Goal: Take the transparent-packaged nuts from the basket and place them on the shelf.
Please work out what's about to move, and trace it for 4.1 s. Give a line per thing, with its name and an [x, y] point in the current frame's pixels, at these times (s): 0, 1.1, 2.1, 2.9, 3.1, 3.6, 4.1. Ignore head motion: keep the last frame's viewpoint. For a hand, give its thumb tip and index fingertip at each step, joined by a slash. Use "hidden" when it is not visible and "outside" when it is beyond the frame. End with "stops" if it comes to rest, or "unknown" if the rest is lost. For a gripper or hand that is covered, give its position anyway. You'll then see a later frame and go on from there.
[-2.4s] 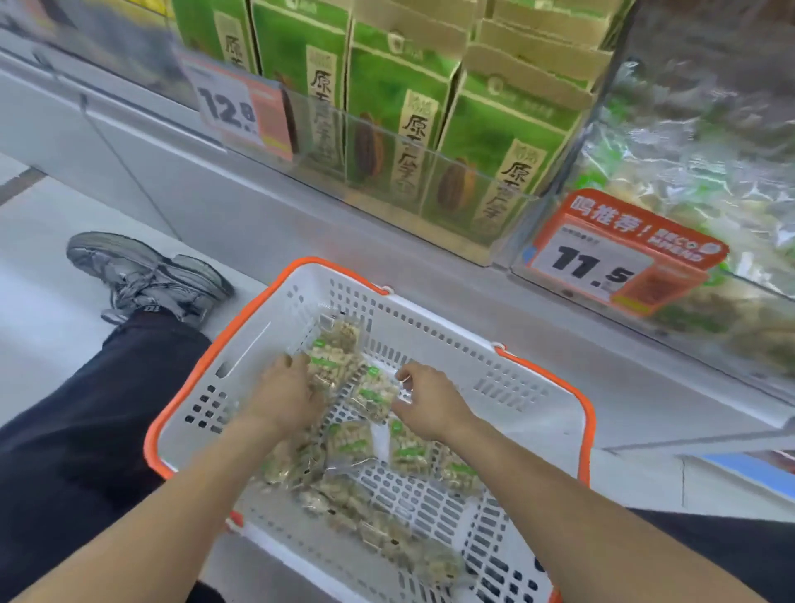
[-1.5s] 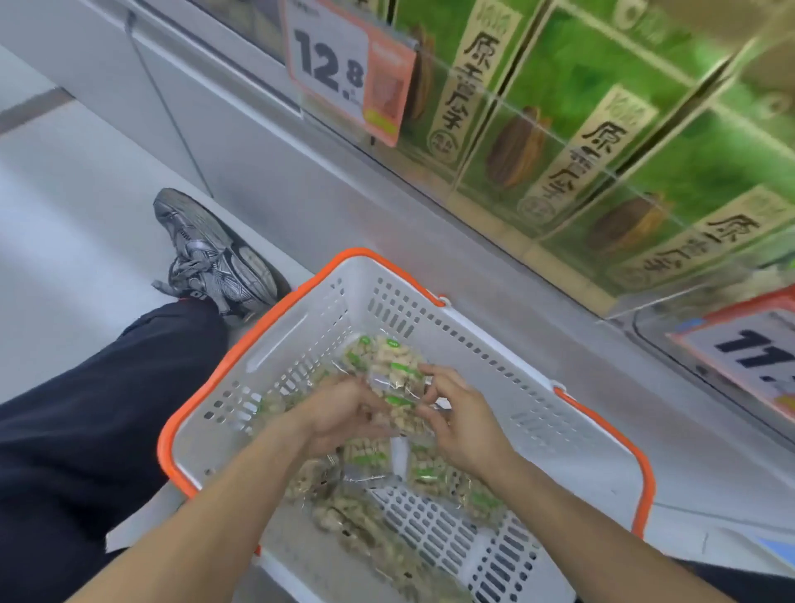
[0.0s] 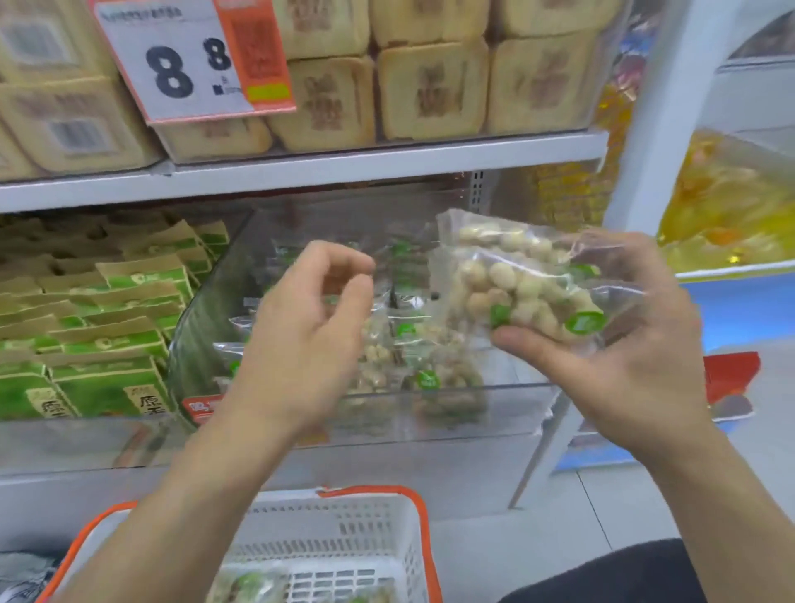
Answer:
clear nut packets with green labels: [522, 283] [476, 252] [460, 265] [459, 257] [460, 265] [453, 265] hidden
left hand: [370, 269]/[378, 267] [428, 267]/[423, 235] [424, 265]/[414, 225] [423, 264]/[413, 226] [425, 263]/[415, 226] [427, 259]/[418, 225] [240, 455]/[251, 475]
right hand: [488, 348]/[555, 259] [491, 277]/[489, 222] [454, 285]/[449, 225] [458, 268]/[444, 221] [456, 281]/[457, 226] [476, 266]/[469, 232] [278, 503]/[278, 498]

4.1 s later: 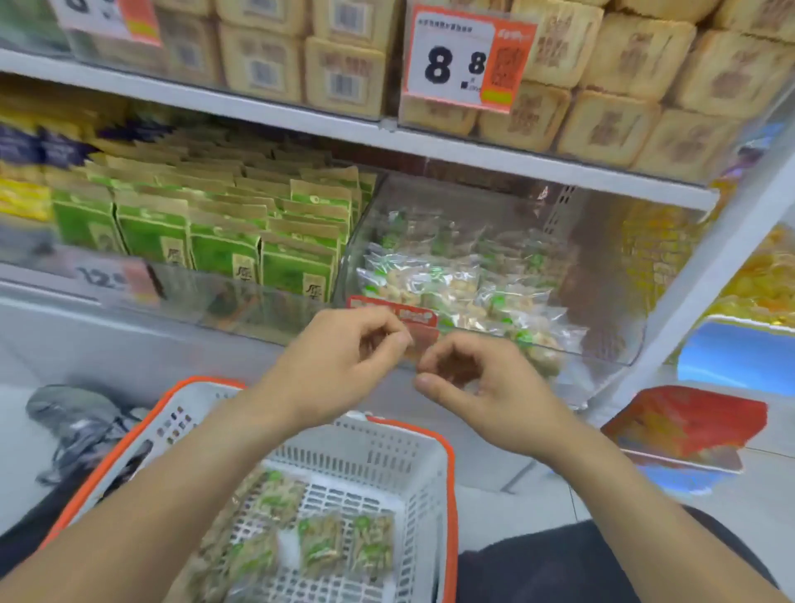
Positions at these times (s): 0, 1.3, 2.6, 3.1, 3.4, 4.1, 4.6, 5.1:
clear nut packets with green labels: [319, 543] [293, 546] [351, 437] [370, 411] [426, 382] [615, 255] [607, 264] [570, 274]
left hand: [404, 339]/[408, 355] [274, 552]/[248, 538] [348, 454]/[344, 422] [382, 455]/[373, 380] [441, 429]/[441, 337] [510, 273]/[505, 239] [571, 318]/[531, 276] [556, 317]/[505, 289]
right hand: [416, 381]/[421, 375] [315, 542]/[354, 503] [370, 443]/[369, 407] [383, 439]/[414, 335] [413, 445]/[413, 316] [597, 285]/[649, 236] [588, 290]/[631, 243] [582, 292]/[580, 248]

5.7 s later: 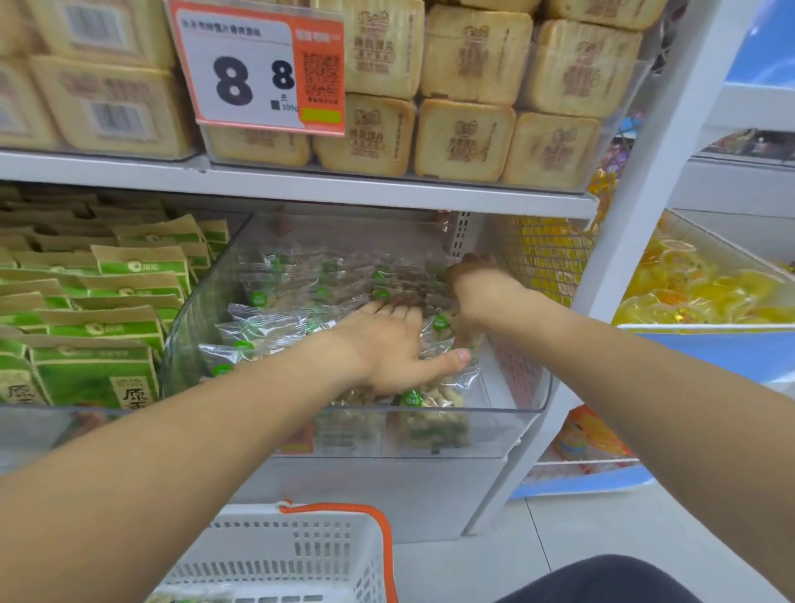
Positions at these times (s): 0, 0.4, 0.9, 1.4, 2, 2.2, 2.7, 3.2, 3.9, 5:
clear nut packets with green labels: [445, 311] [444, 305] [480, 313] hidden hidden hidden hidden hidden hidden hidden
clear nut packets with green labels: outside outside outside outside outside outside outside outside [281, 562] [505, 302]
left hand: [461, 359]/[412, 324] [464, 360]/[412, 324] [479, 329]/[445, 302] outside outside outside outside outside outside/[288, 553] [478, 359]/[449, 278]
right hand: [459, 341]/[451, 290] [472, 322]/[460, 282] [517, 320]/[505, 293] outside/[276, 561] outside outside outside outside/[269, 589] [282, 596]/[294, 518] [486, 334]/[537, 271]

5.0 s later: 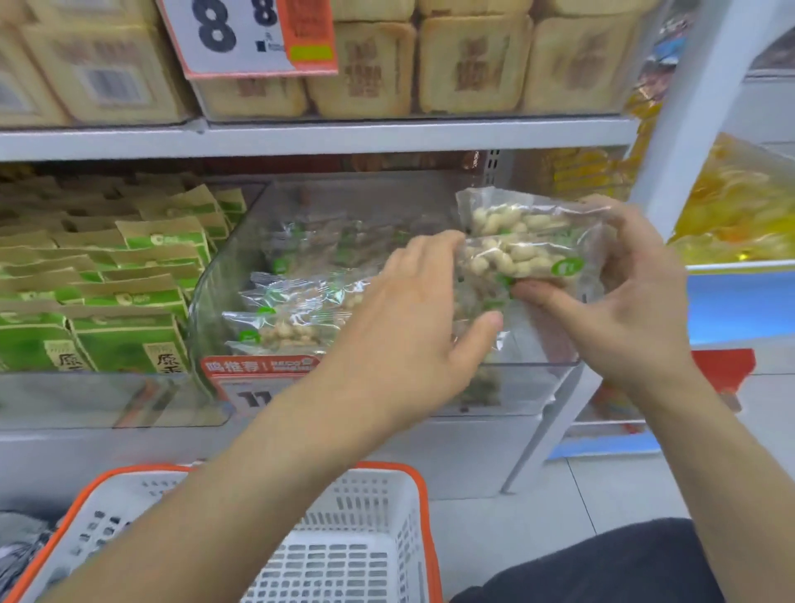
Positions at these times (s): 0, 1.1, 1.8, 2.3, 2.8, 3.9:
clear nut packets with green labels: [528, 246] [499, 283] [482, 300] [493, 301] [479, 299] [493, 284]
left hand: [498, 308]/[464, 224] [457, 354]/[458, 300] [458, 354]/[460, 298] [461, 357]/[458, 299] [463, 354]/[462, 298] [478, 344]/[475, 295]
right hand: [507, 282]/[563, 208] [523, 301]/[486, 226] [508, 363]/[483, 295] [469, 320]/[477, 281] [503, 360]/[483, 275] [490, 313]/[492, 271]

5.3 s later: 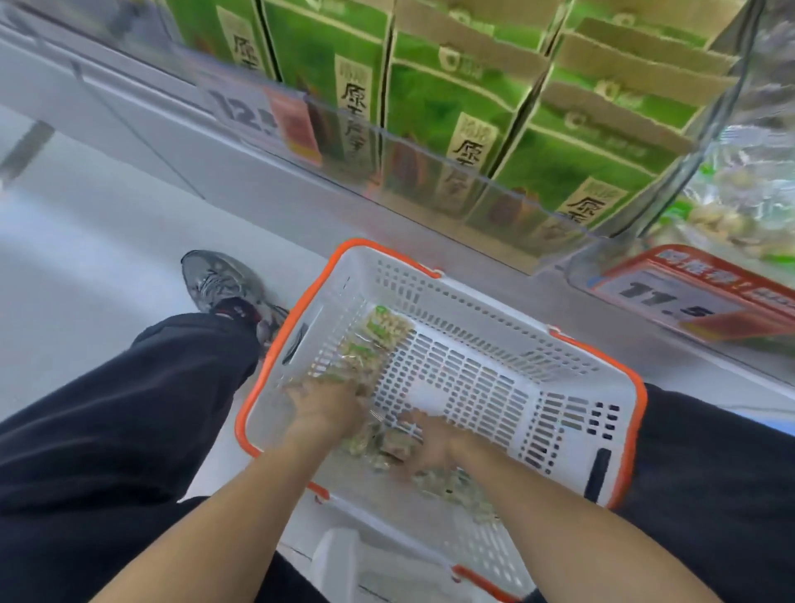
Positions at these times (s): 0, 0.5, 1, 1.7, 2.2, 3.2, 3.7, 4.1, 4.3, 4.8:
clear nut packets with green labels: [383, 441] [401, 460] [471, 431] [464, 436] [472, 409] [492, 402] [507, 409] [682, 495] outside outside
left hand: [359, 404]/[346, 390] [380, 437]/[379, 426] [443, 452]/[447, 453] [445, 468]/[449, 441] [456, 437]/[439, 389] [496, 409]/[451, 371] [573, 477]/[514, 401] [770, 573]/[725, 509] outside outside
right hand: [383, 474]/[397, 415] [409, 488]/[420, 478] [481, 454]/[489, 417] [466, 467]/[482, 433] [505, 409]/[495, 400] [513, 445]/[522, 397] [516, 449]/[544, 413] outside outside outside

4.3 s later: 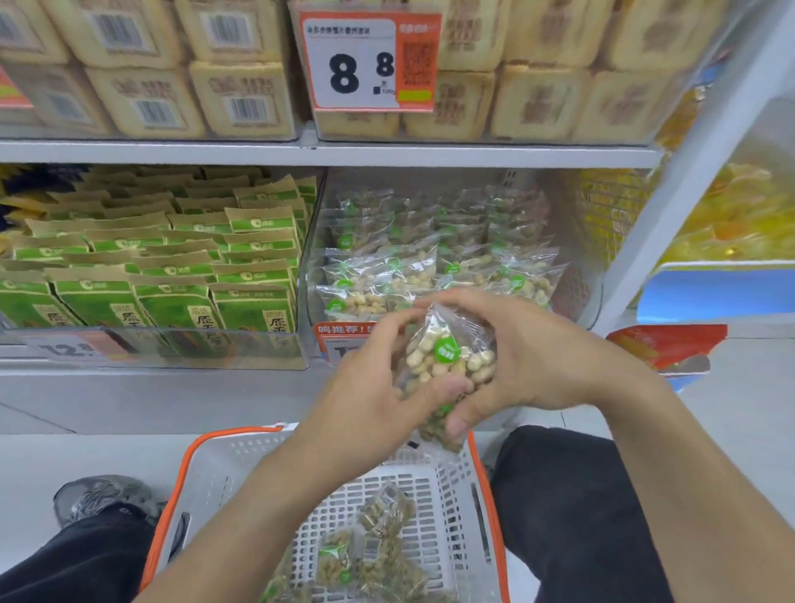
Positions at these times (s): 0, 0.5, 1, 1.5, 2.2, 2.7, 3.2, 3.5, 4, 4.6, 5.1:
clear nut packets with green labels: [447, 361] [577, 266] [537, 295] [516, 310] [530, 309] [528, 320] stops
clear nut packets with green labels: hidden hidden hidden hidden hidden hidden [366, 563] [355, 552] [362, 562] [345, 466] [282, 451]
left hand: [469, 374]/[434, 312] [508, 310]/[486, 268] [479, 312]/[468, 290] [478, 316]/[467, 291] [495, 312]/[474, 295] [462, 322]/[461, 322] [341, 543]/[338, 550] [330, 551]/[319, 539] [345, 555]/[325, 569] [330, 491]/[307, 480] [280, 441]/[286, 456]
right hand: [441, 442]/[413, 305] [563, 307]/[590, 245] [540, 311]/[535, 262] [521, 337]/[524, 299] [528, 328]/[527, 303] [511, 314]/[507, 308] [389, 500]/[387, 502] [390, 563]/[402, 534] [372, 579]/[379, 568] [373, 476]/[376, 444] [325, 449]/[301, 405]

